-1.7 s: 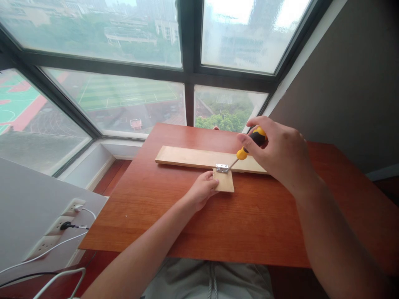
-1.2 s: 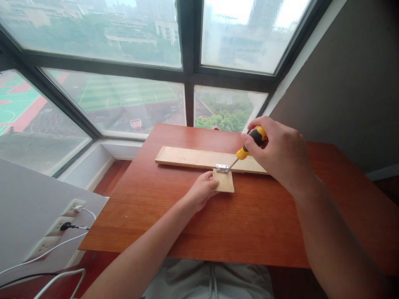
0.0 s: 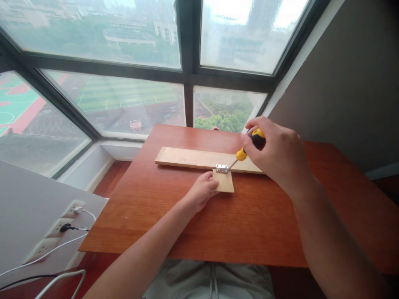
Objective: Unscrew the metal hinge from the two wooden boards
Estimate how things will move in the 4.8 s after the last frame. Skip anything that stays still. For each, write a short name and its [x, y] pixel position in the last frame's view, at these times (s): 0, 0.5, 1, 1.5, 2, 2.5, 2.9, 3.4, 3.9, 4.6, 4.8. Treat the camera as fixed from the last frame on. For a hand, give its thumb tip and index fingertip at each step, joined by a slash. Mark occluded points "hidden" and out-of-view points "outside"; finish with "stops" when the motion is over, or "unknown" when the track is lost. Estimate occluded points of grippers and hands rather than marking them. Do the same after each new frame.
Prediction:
yellow and black screwdriver: [245, 150] [247, 148] [247, 146] [247, 149] [247, 150] [247, 150] [260, 137] hidden hidden hidden hidden
right hand: [248, 140]/[247, 129] [253, 142]/[248, 128] [251, 144]/[247, 125] [249, 137]/[252, 125] [249, 136]/[250, 128] [247, 138]/[249, 120] [270, 135]/[271, 105] [227, 161]/[235, 168] [231, 170]/[229, 173] [233, 168]/[227, 172] [235, 164]/[230, 168]

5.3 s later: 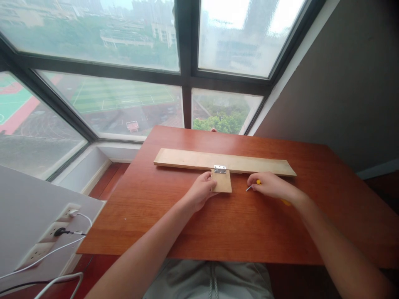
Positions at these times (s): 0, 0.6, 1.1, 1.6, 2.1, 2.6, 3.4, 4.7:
yellow and black screwdriver: [259, 182] [278, 186] [246, 151] [240, 150] [239, 150] [239, 149] [233, 152] [233, 149]
right hand: [255, 186]/[250, 188] [253, 159]/[245, 152] [249, 134]/[247, 116] [249, 130]/[246, 117] [249, 130]/[248, 117] [247, 130]/[247, 117] [236, 142]/[234, 114] [230, 141]/[233, 122]

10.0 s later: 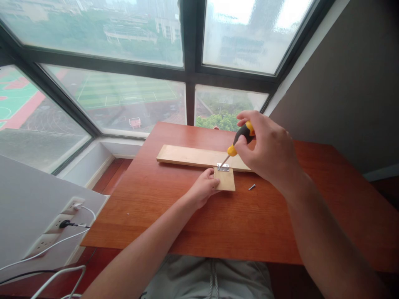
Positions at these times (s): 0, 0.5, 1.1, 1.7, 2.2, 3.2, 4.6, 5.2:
yellow and black screwdriver: [236, 145] [236, 145] [236, 145] [236, 143] [236, 143] [236, 145] hidden [275, 177]
right hand: [243, 137]/[236, 119] [241, 137]/[237, 121] [239, 134]/[238, 121] [241, 138]/[237, 117] [241, 137]/[238, 117] [237, 132]/[240, 116] [220, 165]/[222, 168] [221, 168]/[217, 168]

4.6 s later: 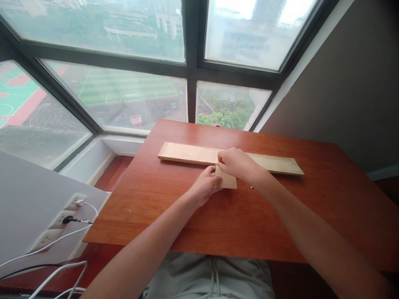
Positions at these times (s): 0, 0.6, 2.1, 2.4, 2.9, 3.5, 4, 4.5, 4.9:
yellow and black screwdriver: hidden [278, 175] [278, 175] [272, 175] [264, 174] [261, 181] [270, 185] [281, 191] [293, 198]
small silver screw: hidden [220, 165] [220, 165] [233, 169] [254, 177] [251, 180] [253, 182] [256, 183] [257, 185]
right hand: [222, 162]/[223, 166] [223, 166]/[219, 166] [225, 165]/[221, 168] [230, 162]/[229, 166] [258, 175]/[254, 178] [255, 179]/[254, 182] [258, 183]/[260, 187] [259, 184]/[259, 185] [273, 168]/[265, 155]

